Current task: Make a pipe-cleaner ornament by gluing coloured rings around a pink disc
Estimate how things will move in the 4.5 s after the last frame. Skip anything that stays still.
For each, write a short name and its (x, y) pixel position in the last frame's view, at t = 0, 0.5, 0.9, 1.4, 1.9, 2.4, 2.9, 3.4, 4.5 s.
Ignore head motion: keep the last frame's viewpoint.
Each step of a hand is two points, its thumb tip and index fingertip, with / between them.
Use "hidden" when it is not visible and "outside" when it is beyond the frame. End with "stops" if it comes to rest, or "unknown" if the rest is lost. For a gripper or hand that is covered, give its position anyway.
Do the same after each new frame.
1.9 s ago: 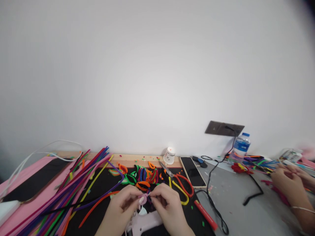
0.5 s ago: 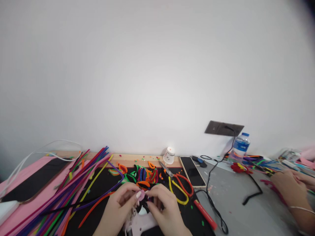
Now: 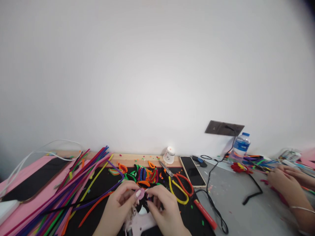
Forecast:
pink disc: (141, 193) (141, 193) (140, 192) (140, 193) (140, 192) (140, 192) (143, 195) (147, 200) (146, 201)
left hand: (140, 192)/(139, 193) (141, 191)/(139, 192) (142, 191)/(139, 190) (143, 193)/(142, 191) (143, 192)/(141, 191) (142, 192)/(140, 190) (142, 197)/(144, 197) (143, 202)/(148, 203) (142, 203)/(145, 207)
right hand: (150, 203)/(145, 197) (149, 204)/(144, 199) (149, 204)/(144, 195) (148, 204)/(142, 195) (151, 202)/(145, 191) (150, 203)/(142, 193) (151, 192)/(151, 195) (151, 191)/(150, 205) (150, 194)/(150, 206)

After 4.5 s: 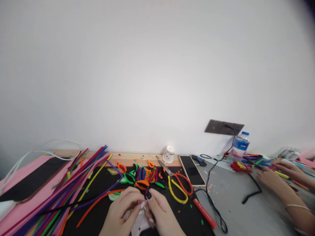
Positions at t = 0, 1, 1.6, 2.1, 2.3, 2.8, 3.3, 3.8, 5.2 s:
left hand: (140, 203)/(144, 207) (139, 201)/(143, 204) (139, 201)/(142, 204) (140, 201)/(142, 205) (139, 201)/(142, 206) (140, 201)/(142, 206) (142, 200)/(142, 201) stops
right hand: (148, 194)/(149, 205) (149, 196)/(150, 206) (148, 198)/(149, 206) (148, 199)/(149, 206) (147, 199)/(148, 206) (147, 199)/(148, 205) (150, 194)/(153, 195) (146, 200)/(146, 198) (147, 199)/(146, 196)

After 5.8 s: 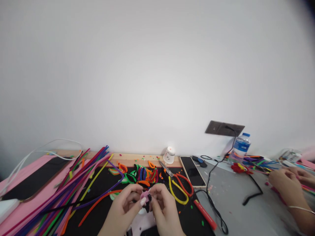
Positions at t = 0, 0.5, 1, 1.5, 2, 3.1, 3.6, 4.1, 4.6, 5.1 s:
pink disc: (145, 196) (147, 195) (146, 197) (145, 198) (133, 182) (110, 169) (114, 172) (116, 170) (128, 177) (120, 172)
long orange pipe cleaner: (96, 203) (96, 203) (96, 203) (96, 203) (96, 203) (96, 203) (116, 192) (143, 171) (158, 174) (158, 174)
left hand: (144, 198)/(144, 193) (136, 192)/(136, 202) (142, 198)/(145, 201) (143, 200)/(146, 202) (132, 186)/(133, 180) (112, 170)/(112, 166) (114, 172)/(115, 170) (116, 174)/(115, 167) (126, 180)/(127, 174) (122, 173)/(119, 168)
right hand: (151, 197)/(148, 196) (154, 195)/(151, 194) (152, 198)/(148, 196) (152, 197)/(147, 198) (163, 187)/(161, 187) (146, 190)/(139, 190) (127, 189)/(124, 191) (165, 178)/(158, 179) outside/(139, 207) (151, 232)/(142, 212)

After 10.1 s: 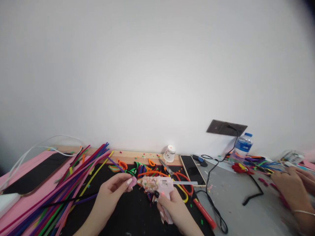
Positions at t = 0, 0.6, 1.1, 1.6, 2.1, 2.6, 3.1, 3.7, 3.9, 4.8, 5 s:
pink disc: (132, 182) (132, 181) (134, 184) (134, 184) (132, 182) (132, 181) (125, 173) (124, 173) (127, 175) (133, 182) (135, 186)
pale pink hot glue gun: (159, 187) (159, 187) (160, 187) (160, 187) (159, 187) (158, 188) (152, 196) (139, 225) stops
long orange pipe cleaner: (157, 172) (157, 172) (157, 172) (157, 172) (157, 172) (157, 172) (157, 172) (157, 172) (156, 172) (168, 187) (163, 204)
left hand: (133, 180)/(132, 179) (133, 180)/(131, 179) (134, 182)/(133, 182) (134, 183)/(133, 182) (133, 180)/(131, 179) (132, 179)/(130, 177) (124, 173)/(123, 170) (124, 173)/(123, 170) (125, 175)/(124, 172) (133, 182)/(133, 180) (134, 185)/(135, 186)
right hand: (155, 190)/(159, 193) (155, 190)/(158, 193) (156, 190)/(158, 191) (155, 190)/(158, 193) (155, 191)/(159, 194) (153, 194)/(156, 198) (153, 211)/(150, 204) (156, 199)/(152, 206) (157, 181)/(151, 182) (164, 165)/(159, 159) (157, 182)/(150, 177)

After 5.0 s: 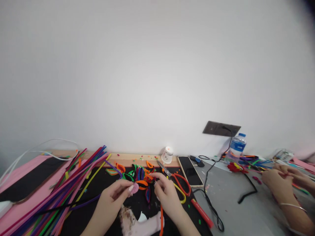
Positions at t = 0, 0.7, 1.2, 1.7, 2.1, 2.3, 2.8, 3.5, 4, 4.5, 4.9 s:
long orange pipe cleaner: (161, 206) (158, 217) (158, 218) (159, 220) (159, 220) (159, 220) (159, 222) (158, 220) (157, 219) (153, 213) (148, 208)
right hand: (155, 184)/(149, 179) (151, 192)/(142, 189) (150, 191)/(142, 190) (150, 193)/(140, 188) (151, 192)/(140, 189) (151, 192)/(140, 189) (149, 193)/(139, 191) (149, 194)/(141, 188) (149, 195)/(140, 188) (150, 193)/(140, 188) (148, 194)/(137, 189)

